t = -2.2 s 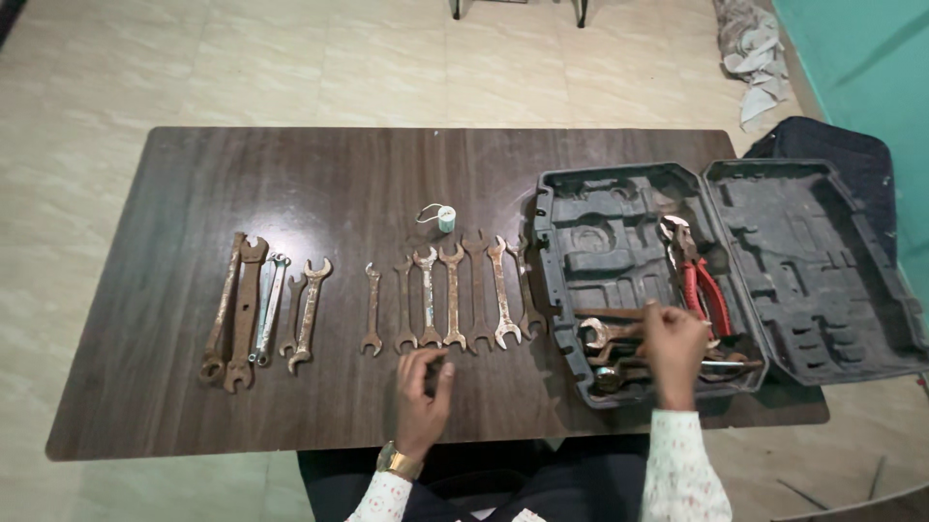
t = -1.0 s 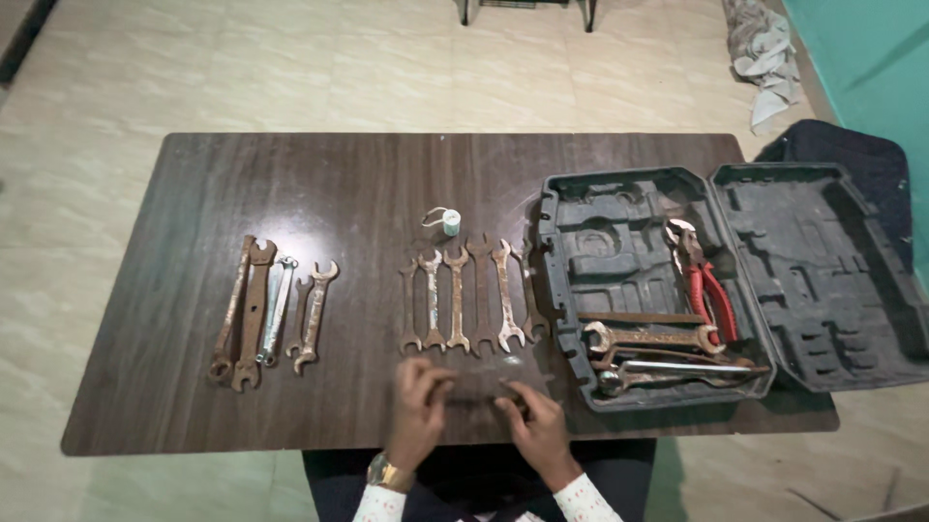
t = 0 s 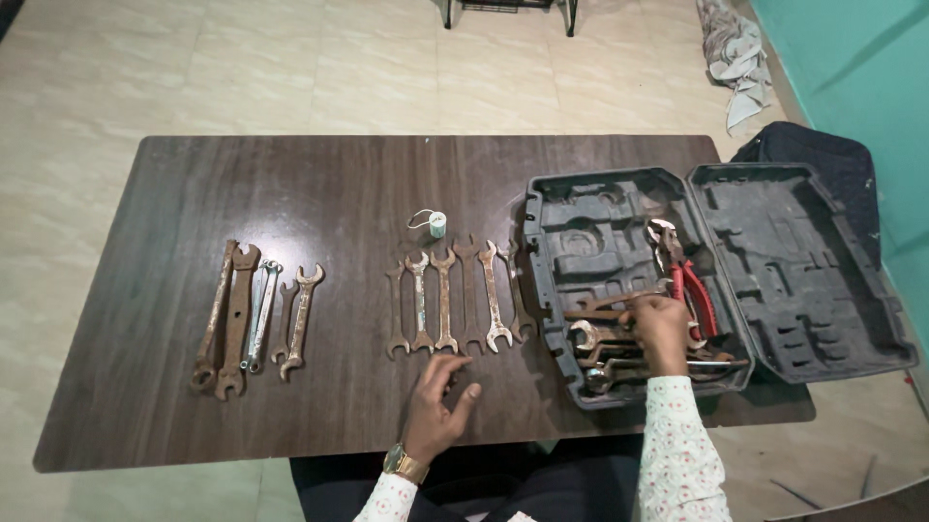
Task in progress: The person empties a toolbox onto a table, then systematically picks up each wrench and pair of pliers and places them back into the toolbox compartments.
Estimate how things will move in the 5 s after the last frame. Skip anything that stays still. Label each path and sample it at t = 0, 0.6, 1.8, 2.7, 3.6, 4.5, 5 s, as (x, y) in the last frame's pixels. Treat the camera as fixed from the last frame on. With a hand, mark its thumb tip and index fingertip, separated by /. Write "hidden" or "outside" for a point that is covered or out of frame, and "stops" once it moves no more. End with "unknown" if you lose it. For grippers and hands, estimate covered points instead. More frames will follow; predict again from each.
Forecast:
worn steel open-end wrench: (300, 322) (300, 322) (340, 337) (399, 357) (635, 281) (615, 280) (615, 280)
left hand: (477, 388)/(468, 362) (447, 374)/(451, 366) (339, 370)/(331, 351) (403, 394)/(397, 407) (468, 376)/(465, 367) (428, 353)/(422, 338) (404, 329)/(390, 328)
right hand: (636, 294)/(627, 312) (518, 358)/(521, 354) (487, 386)/(491, 381) (486, 391)/(489, 385) (641, 280)/(631, 289) (531, 353)/(525, 341) (513, 409)/(508, 395)

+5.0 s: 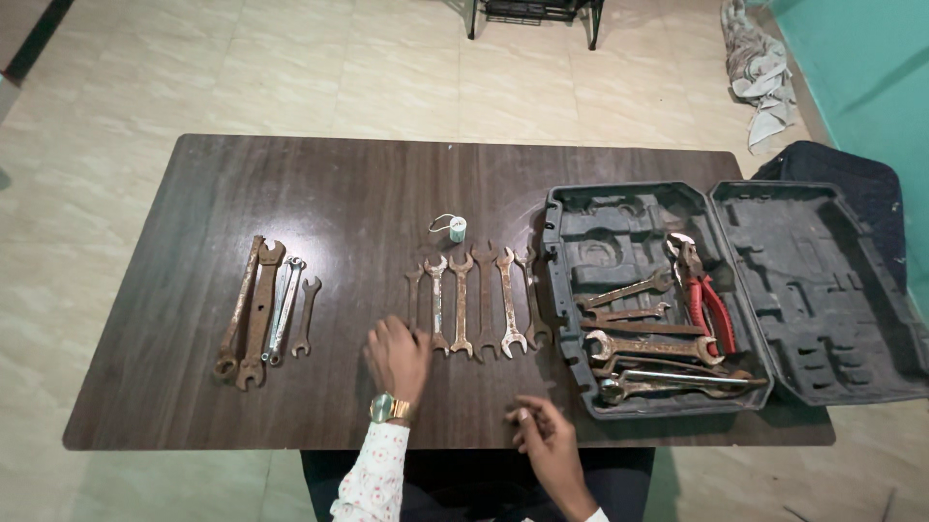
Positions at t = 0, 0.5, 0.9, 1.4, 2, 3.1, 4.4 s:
thin dark rusty wrench: (414, 307) (433, 358) (571, 383) (631, 305) (631, 300) (631, 300) hidden
silver open-end wrench with rust spots: (437, 304) (437, 304) (437, 304) (437, 304) (437, 304) (487, 391) (635, 298)
left hand: (417, 329)/(404, 327) (441, 358)/(442, 350) (497, 386)/(491, 371) (480, 373)/(478, 362) (447, 359)/(437, 335) (473, 399)/(474, 397) (488, 391)/(484, 380)
right hand: (522, 415)/(517, 401) (520, 409)/(516, 395) (564, 378)/(556, 388) (652, 295)/(644, 298) (553, 334)/(546, 328) (508, 393)/(500, 387) (642, 299)/(624, 297)

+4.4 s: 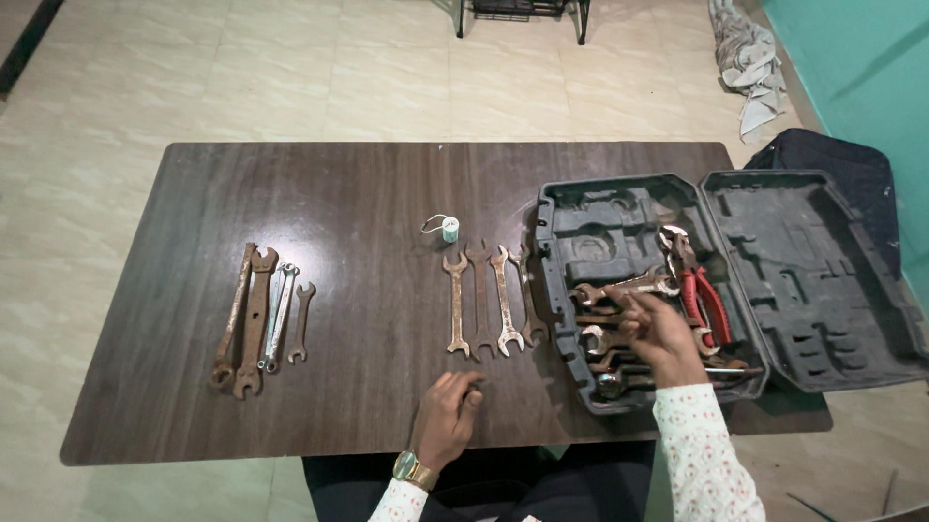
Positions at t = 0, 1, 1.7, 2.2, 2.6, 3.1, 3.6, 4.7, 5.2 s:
brassy rusty open-end wrench: (456, 304) (445, 310) (443, 349) (503, 382) (614, 329) (632, 283) stops
long dark brown open-end wrench: (480, 300) (480, 300) (480, 300) (480, 300) (480, 300) (480, 300) (480, 300) (474, 339) (503, 345)
left hand: (483, 388)/(479, 378) (449, 356)/(430, 346) (430, 382)/(422, 375) (473, 426)/(476, 418) (461, 380)/(460, 365) (463, 389)/(459, 374) (461, 382)/(455, 372) (468, 403)/(467, 389) (444, 377)/(448, 379)
right hand: (635, 291)/(617, 289) (509, 427)/(497, 423) (484, 430)/(472, 422) (497, 402)/(495, 411) (602, 340)/(600, 352) (630, 294)/(628, 299) (591, 330)/(580, 320) (493, 401)/(482, 408) (497, 402)/(493, 404)

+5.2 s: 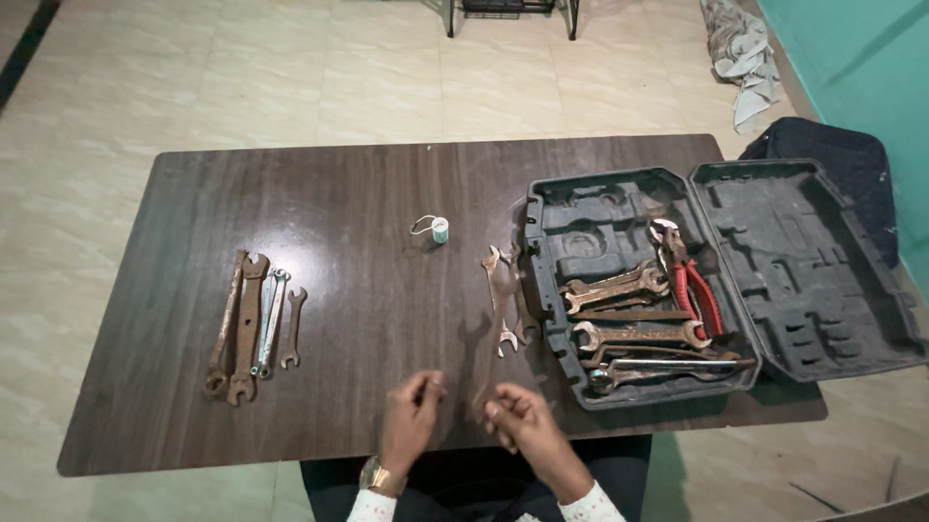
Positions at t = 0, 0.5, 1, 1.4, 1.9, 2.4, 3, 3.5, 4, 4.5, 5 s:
long dark brown open-end wrench: (493, 345) (618, 242) (609, 239) (608, 237) stops
short dark open-end wrench: (293, 328) (293, 328) (293, 328) (293, 328) (293, 328) (293, 328) (301, 324) (420, 368) (467, 378) (561, 316) (620, 273)
left hand: (437, 379)/(442, 381) (439, 370)/(435, 370) (440, 371)/(435, 374) (441, 373)/(436, 372) (441, 373)/(437, 372) (421, 373)/(419, 371) (306, 342)/(297, 342) (413, 381)/(405, 376) (458, 387)/(457, 380) (440, 361)/(445, 360) (446, 359)/(447, 362)
right hand: (490, 403)/(486, 404) (588, 264)/(583, 274) (566, 243)/(564, 260) (563, 245)/(561, 256) (563, 245)/(563, 251) (459, 389)/(460, 376) (461, 390)/(461, 382) (459, 389)/(461, 379) (474, 382)/(472, 380) (564, 316)/(561, 331) (627, 262)/(621, 271)

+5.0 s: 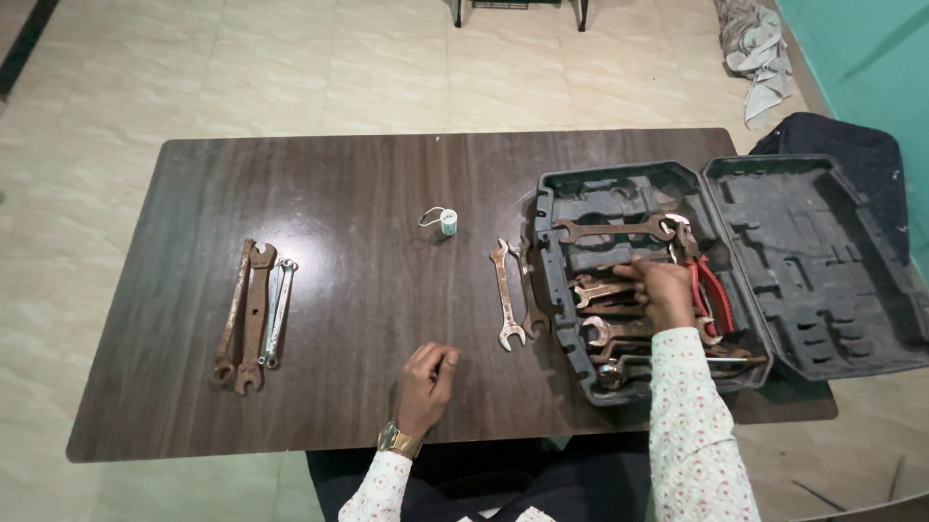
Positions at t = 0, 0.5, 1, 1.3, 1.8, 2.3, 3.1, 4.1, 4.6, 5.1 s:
shiny rust-speckled open-end wrench: (505, 294) (505, 294) (499, 290) (495, 298) (478, 329) (488, 316) (622, 248) stops
dark steel open-end wrench: (528, 289) (528, 289) (528, 289) (528, 289) (528, 289) (528, 289) (528, 289) (518, 286) (485, 318) (469, 332)
left hand: (453, 351)/(453, 354) (456, 353)/(452, 355) (464, 361)/(459, 356) (468, 363)/(462, 357) (468, 362)/(462, 356) (465, 366)/(459, 358) (459, 354)/(453, 339) (457, 356)/(453, 343) stops
right hand: (634, 255)/(628, 265) (575, 281)/(572, 287) (494, 324)/(505, 307) (496, 324)/(511, 314) (481, 349)/(499, 346) (472, 341)/(480, 330) (620, 245)/(615, 252) (515, 312)/(515, 293) (477, 333)/(490, 330) (467, 336)/(467, 338)

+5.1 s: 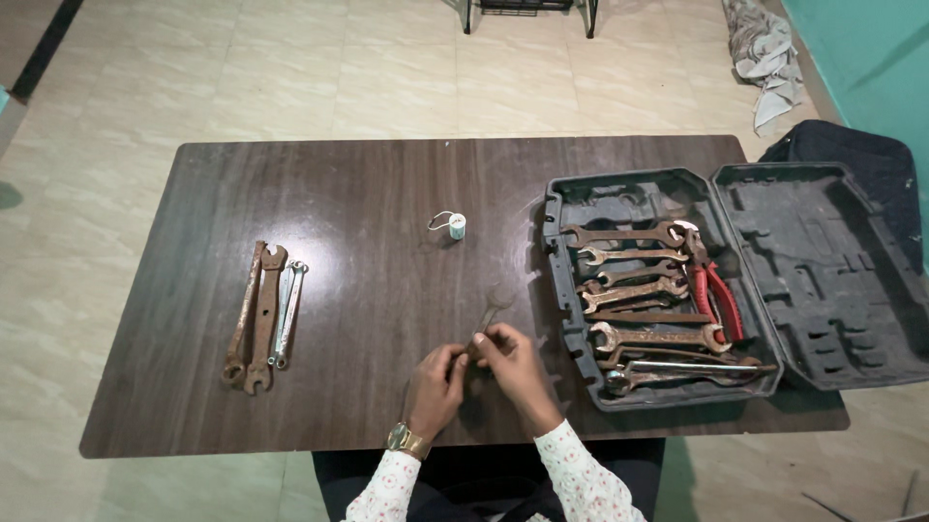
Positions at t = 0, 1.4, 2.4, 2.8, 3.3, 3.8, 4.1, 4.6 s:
dark steel open-end wrench: (480, 334) (629, 258) stops
bluish chrome ring spanner: (280, 313) (280, 313) (280, 313) (285, 311) (480, 353) (504, 346) (558, 310) (629, 250)
left hand: (464, 356)/(462, 352) (465, 353)/(464, 348) (299, 332)/(278, 322) (289, 335)/(281, 340) (441, 375)/(444, 370) (464, 363)/(462, 360) (455, 356)/(457, 346) (455, 356)/(456, 346)
right hand: (479, 337)/(479, 340) (633, 271)/(630, 267) (477, 365)/(476, 356) (475, 364)/(475, 357) (478, 360)/(476, 355) (483, 357)/(480, 359) (542, 319)/(533, 329) (622, 245)/(618, 253)

